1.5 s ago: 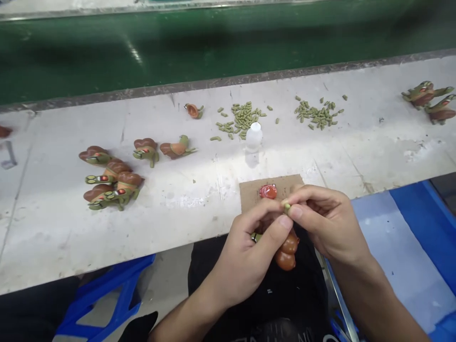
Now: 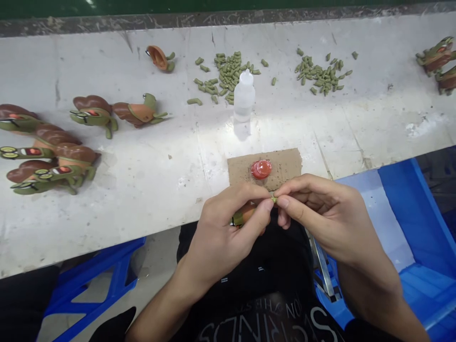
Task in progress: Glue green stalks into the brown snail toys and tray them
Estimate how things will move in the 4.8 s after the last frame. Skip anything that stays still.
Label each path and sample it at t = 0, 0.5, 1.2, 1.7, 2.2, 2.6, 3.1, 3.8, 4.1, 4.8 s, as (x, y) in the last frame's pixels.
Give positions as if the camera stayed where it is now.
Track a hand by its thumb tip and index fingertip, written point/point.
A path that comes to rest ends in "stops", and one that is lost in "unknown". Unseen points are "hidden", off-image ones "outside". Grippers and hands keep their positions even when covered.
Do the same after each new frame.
brown and green snail toy: (244, 215) (238, 205) (243, 205) (243, 204) (242, 205) (242, 204) (243, 203) (252, 202) stops
small green stalk: (274, 199) (276, 171) (275, 170) (276, 171) (273, 172) (275, 173) (279, 172) (299, 180) (277, 170) (275, 170)
left hand: (270, 201)/(274, 211) (253, 190)/(257, 202) (255, 190)/(259, 202) (255, 190)/(259, 201) (255, 190)/(259, 201) (255, 190)/(259, 201) (255, 189)/(259, 201) (254, 202)/(262, 191) (256, 202)/(257, 187) (258, 198)/(261, 186)
right hand: (265, 203)/(273, 200) (271, 172)/(279, 177) (262, 174)/(279, 177) (276, 171)/(277, 173) (276, 178)/(273, 175) (279, 178)/(276, 174) (280, 178)/(279, 174) (297, 175)/(299, 179) (282, 172)/(276, 171) (283, 173)/(274, 171)

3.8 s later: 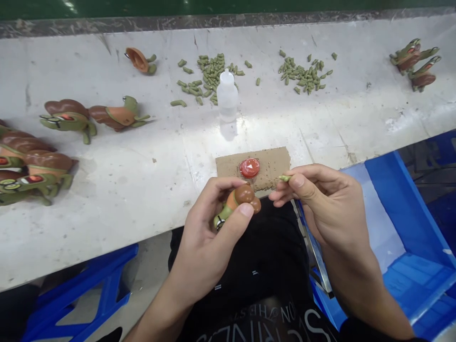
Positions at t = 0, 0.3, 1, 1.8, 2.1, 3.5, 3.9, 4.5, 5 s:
brown and green snail toy: (239, 202) (238, 204) (241, 201) (245, 201) (247, 202) (245, 196) (238, 179) (231, 182) (231, 195)
small green stalk: (284, 178) (263, 169) (261, 169) (272, 185) (270, 185) (259, 173) (247, 154) (242, 152) (241, 163)
small green stalk: hidden hidden hidden hidden hidden hidden (295, 87) (280, 188) (261, 201)
left hand: (242, 203)/(248, 190) (244, 202)/(244, 187) (247, 199)/(248, 186) (261, 195)/(259, 188) (265, 198)/(262, 190) (255, 193)/(255, 180) (237, 157)/(244, 172) (273, 177)/(256, 184) (268, 196)/(249, 191)
right hand: (281, 173)/(284, 177) (269, 171)/(262, 170) (270, 172)/(260, 170) (268, 181)/(271, 187) (267, 183)/(270, 188) (267, 166)/(264, 175) (295, 93)/(286, 96) (270, 195)/(277, 189) (260, 199)/(261, 196)

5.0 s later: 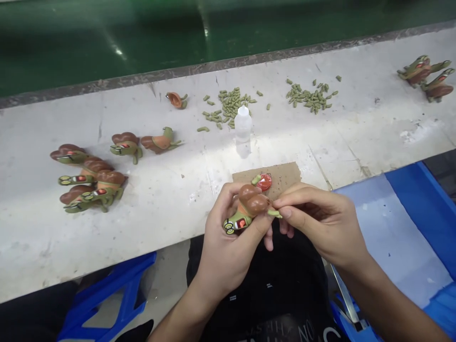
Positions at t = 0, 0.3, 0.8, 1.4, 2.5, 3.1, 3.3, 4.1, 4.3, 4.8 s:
brown and green snail toy: (248, 207) (247, 207) (248, 224) (249, 225) (243, 213) (245, 211) stops
small green stalk: (256, 180) (252, 183) (255, 202) (258, 204) (249, 191) stops
small green stalk: (274, 213) (275, 215) (269, 221) (270, 230) (272, 183) (268, 179) (267, 178) (269, 176) (276, 181) (293, 183)
left hand: (280, 208)/(264, 204) (269, 204)/(261, 206) (270, 224)/(261, 219) (271, 228)/(265, 218) (250, 209)/(248, 201) (251, 210)/(249, 202) (251, 208)/(250, 201) (248, 206)/(247, 203) stops
right hand: (273, 211)/(274, 209) (272, 207)/(266, 209) (272, 218)/(261, 217) (266, 234)/(271, 229) (283, 185)/(268, 190) (276, 182)/(260, 187) (275, 179)/(263, 186) (270, 176)/(273, 185) (265, 182)/(282, 183) (296, 181)/(295, 186)

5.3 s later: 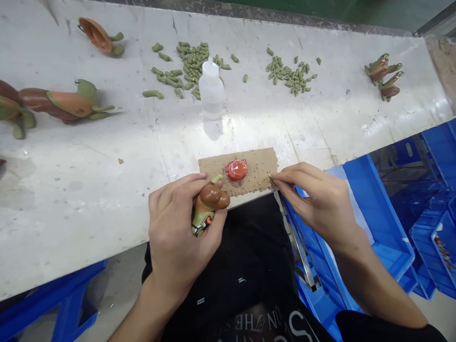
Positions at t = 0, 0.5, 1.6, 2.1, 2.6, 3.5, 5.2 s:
brown and green snail toy: (209, 203) (209, 203) (244, 218) (245, 220) (249, 232) (297, 233) hidden
brown and green snail toy: (2, 167) (2, 167) (2, 167) (2, 167) (2, 167) hidden outside
small green stalk: (217, 179) (216, 177) (256, 192) (256, 196) (263, 214) hidden hidden
small green stalk: (272, 179) (290, 177) (275, 210) (270, 211) hidden hidden hidden
left hand: (217, 197)/(214, 190) (218, 198)/(216, 190) (263, 225)/(264, 218) (262, 224)/(264, 217) (256, 237)/(266, 220) (322, 238)/(310, 236) outside
right hand: (280, 180)/(272, 184) (295, 181)/(286, 186) (270, 205)/(276, 211) (268, 209)/(271, 214) (275, 215)/(270, 226) (303, 233)/(293, 227) (311, 148)/(311, 169)

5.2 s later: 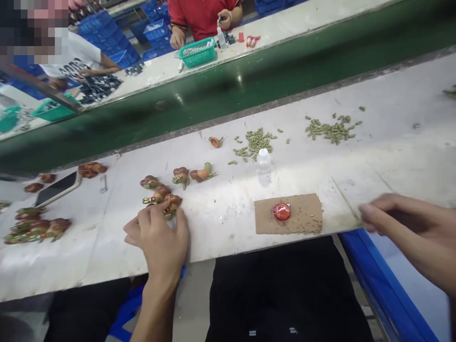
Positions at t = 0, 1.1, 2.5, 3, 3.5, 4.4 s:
brown and green snail toy: (170, 205) (235, 237) (269, 254) (269, 254) (268, 251) (281, 246)
small green stalk: hidden (300, 186) (291, 214) (291, 214) (292, 214) (303, 232)
left hand: (180, 208)/(176, 204) (238, 229)/(241, 219) (275, 236)/(282, 247) (276, 234)/(282, 251) (276, 233)/(283, 246) (291, 245)/(292, 236)
right hand: (349, 196)/(357, 216) (302, 187)/(294, 184) (300, 217)/(289, 216) (300, 217)/(287, 220) (297, 214)/(293, 217) (301, 225)/(304, 233)

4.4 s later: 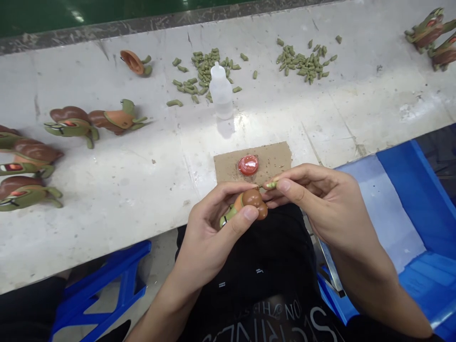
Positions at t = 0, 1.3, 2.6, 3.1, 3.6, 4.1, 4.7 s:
brown and green snail toy: (246, 206) (253, 203) (256, 209) (248, 199) (233, 205) (221, 205) (247, 210)
small green stalk: (271, 185) (279, 187) (271, 194) (262, 179) (251, 179) (232, 172) (260, 183)
small green stalk: hidden hidden hidden hidden (310, 77) (270, 184) (297, 194)
left hand: (257, 202)/(258, 192) (268, 198)/(265, 191) (274, 209)/(270, 198) (259, 188)/(257, 187) (234, 182)/(257, 203) (269, 215)/(248, 196) (285, 216)/(266, 202)
right hand: (269, 178)/(272, 186) (277, 180)/(278, 186) (268, 191)/(269, 197) (292, 126)/(290, 125) (309, 85)/(304, 87) (264, 180)/(270, 183) (292, 190)/(291, 206)

